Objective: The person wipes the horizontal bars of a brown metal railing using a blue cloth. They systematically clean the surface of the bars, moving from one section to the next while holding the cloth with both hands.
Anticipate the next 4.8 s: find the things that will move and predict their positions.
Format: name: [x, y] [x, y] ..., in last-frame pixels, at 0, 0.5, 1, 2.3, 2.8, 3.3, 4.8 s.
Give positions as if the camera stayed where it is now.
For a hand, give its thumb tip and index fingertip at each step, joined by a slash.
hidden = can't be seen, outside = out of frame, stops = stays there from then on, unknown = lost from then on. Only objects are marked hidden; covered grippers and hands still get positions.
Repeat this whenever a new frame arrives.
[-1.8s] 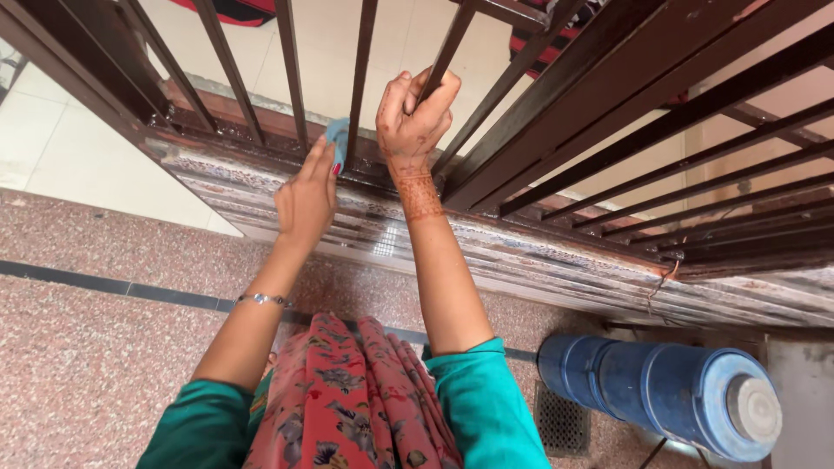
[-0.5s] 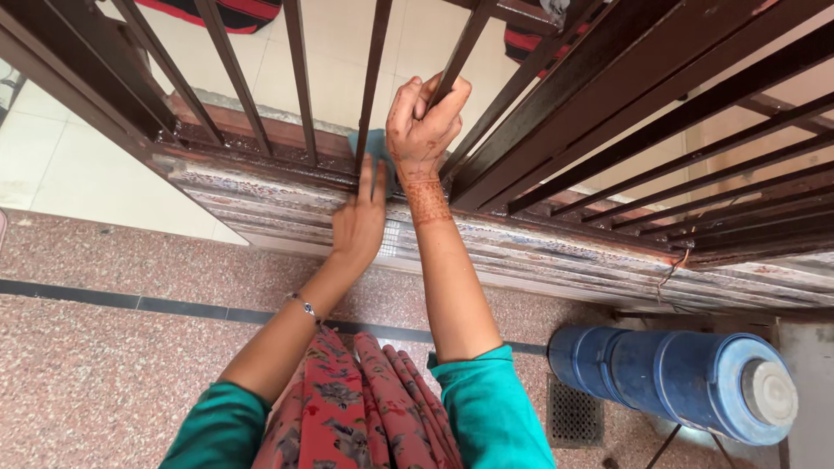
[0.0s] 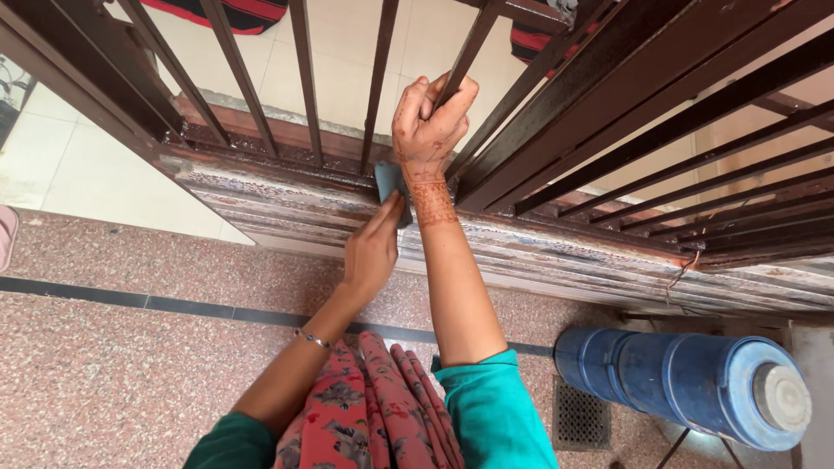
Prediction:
light blue cloth: [388, 182] [395, 187] [401, 192] [201, 141] [197, 131] [306, 159] [231, 135]
left hand: [390, 223]/[401, 194] [429, 215]/[423, 210] [403, 222]/[416, 202] [242, 185]/[227, 156] [235, 162]/[216, 146] [341, 180]/[340, 182] [260, 167]/[256, 155]
right hand: [425, 77]/[437, 85] [427, 77]/[439, 84] [430, 80]/[438, 90] [445, 92]/[484, 86] [438, 87]/[454, 90] [432, 75]/[444, 89] [437, 83]/[457, 82]

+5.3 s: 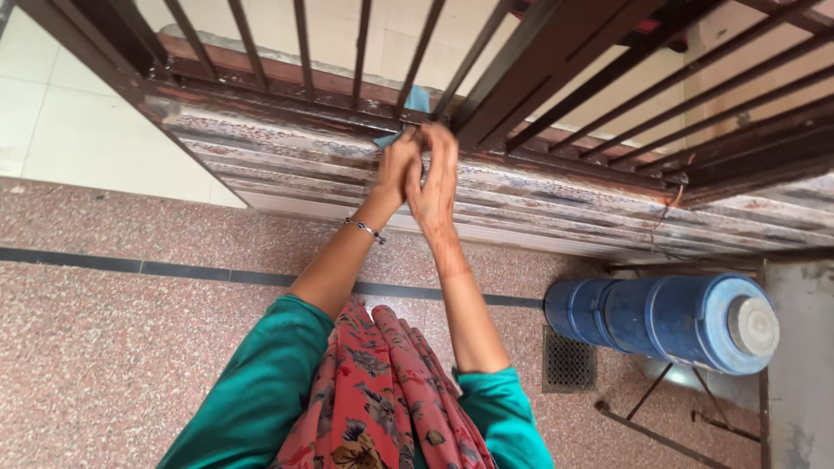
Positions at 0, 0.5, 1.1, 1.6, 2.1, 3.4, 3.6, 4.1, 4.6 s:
light blue cloth: [409, 115] [418, 157] hidden hidden [447, 158] [660, 28] [560, 109] [585, 67] [487, 156]
left hand: [414, 143]/[417, 132] [414, 147]/[430, 141] [487, 110]/[516, 96] [518, 105]/[548, 86] [511, 94]/[544, 78] [515, 94]/[526, 92] [520, 99]/[528, 92] [516, 93]/[526, 85] [517, 92]/[525, 85]
right hand: [421, 152]/[431, 123] [395, 191]/[425, 140] [470, 128]/[480, 118] [452, 150]/[450, 147] [454, 172]/[463, 161] [630, 63]/[646, 47] [551, 125]/[553, 113] [566, 94]/[569, 86] [488, 163]/[487, 158]

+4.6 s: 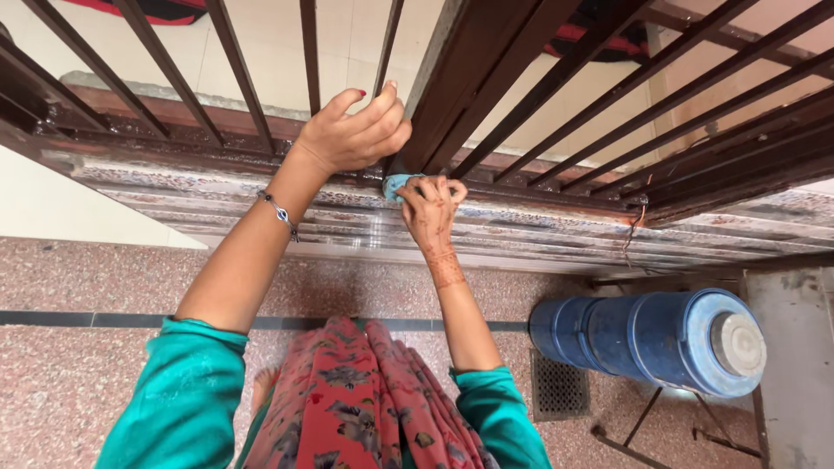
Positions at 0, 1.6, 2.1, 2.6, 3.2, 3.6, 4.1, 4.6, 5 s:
light blue cloth: [403, 188] hidden [455, 155] [464, 145] [457, 166] [542, 142] [542, 95] [577, 50] [525, 96]
left hand: [397, 129]/[402, 121] [463, 72]/[496, 47] [479, 79]/[505, 61] unknown
right hand: [405, 194]/[401, 190] [556, 22]/[560, 14] [457, 168]/[454, 149] [450, 192]/[455, 153] [439, 178]/[450, 179] [558, 169]/[573, 167] [533, 112]/[538, 104] [567, 52]/[584, 63] [514, 101]/[532, 101]

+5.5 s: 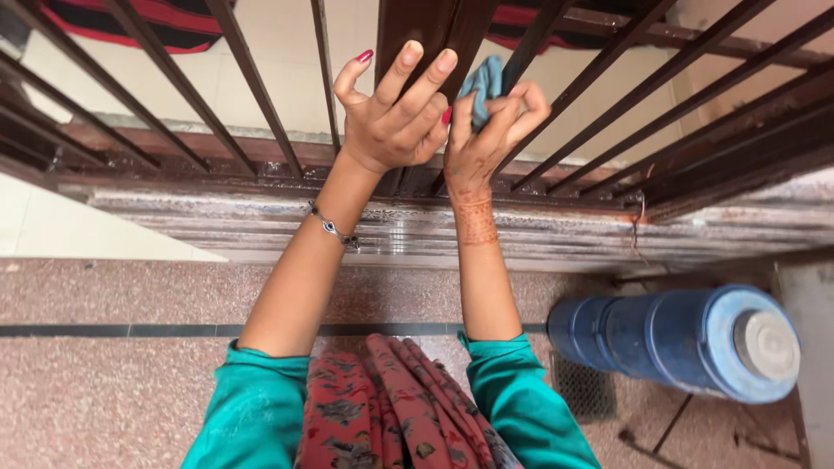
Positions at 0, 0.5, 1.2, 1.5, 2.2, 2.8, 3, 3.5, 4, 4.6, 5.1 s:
light blue cloth: [482, 89] [436, 152] [556, 46] [491, 115] [566, 29] [481, 148] [465, 164] [486, 162] [509, 159] [585, 60] [519, 175]
left hand: [435, 107]/[434, 101] [415, 96]/[415, 83] [467, 92]/[454, 80] [468, 94]/[454, 85] [466, 93]/[459, 77] [468, 113]/[463, 92] [490, 115]/[499, 93] [506, 122]/[503, 99] [501, 122]/[502, 97] [506, 120]/[501, 103] [503, 118]/[496, 101]
right hand: [469, 97]/[488, 108] [432, 173]/[441, 165] [523, 73]/[547, 90] [470, 131]/[487, 141] [541, 36]/[566, 7] [468, 148]/[468, 146] [461, 168]/[465, 155] [626, 41]/[619, 18] [512, 150]/[504, 151] [590, 42]/[588, 23] [523, 176]/[527, 154]

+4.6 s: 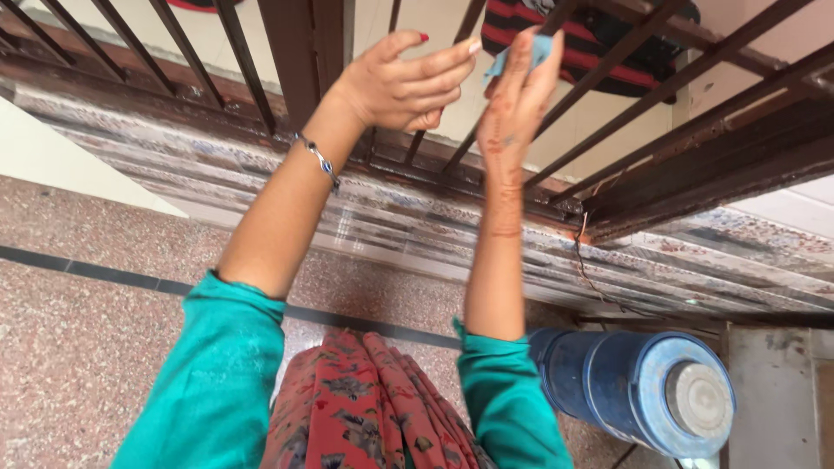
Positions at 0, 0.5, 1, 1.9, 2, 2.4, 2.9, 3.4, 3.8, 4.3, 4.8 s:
light blue cloth: [525, 55] [466, 165] [604, 48] [490, 156] [506, 139] [570, 86] [495, 163] [669, 126] [621, 122] [556, 182] [727, 101]
left hand: [443, 98]/[443, 81] [442, 96]/[439, 79] [442, 85]/[439, 72] [492, 88]/[509, 62] [491, 88]/[514, 60] [493, 100]/[521, 71] [488, 95]/[511, 73] [492, 100]/[518, 77] [496, 92]/[531, 68] [512, 97]/[526, 82] [544, 98]/[569, 85]
right hand: [527, 35]/[535, 20] [469, 166]/[477, 147] [592, 46]/[609, 29] [490, 148]/[491, 142] [510, 132]/[510, 118] [575, 74]/[580, 63] [491, 154]/[499, 152] [655, 136]/[687, 116] [612, 108]/[623, 96] [550, 179]/[569, 168] [745, 106]/[737, 106]

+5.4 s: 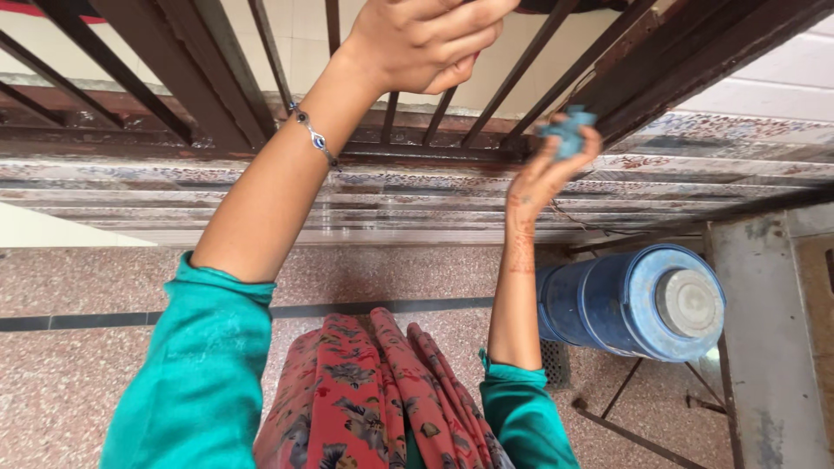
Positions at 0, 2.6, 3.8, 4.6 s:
light blue cloth: [567, 133] [465, 142] [421, 129] [470, 179]
right hand: [555, 135]/[584, 124] [475, 164]/[481, 136] [398, 158]/[394, 138] [475, 186]/[483, 180]

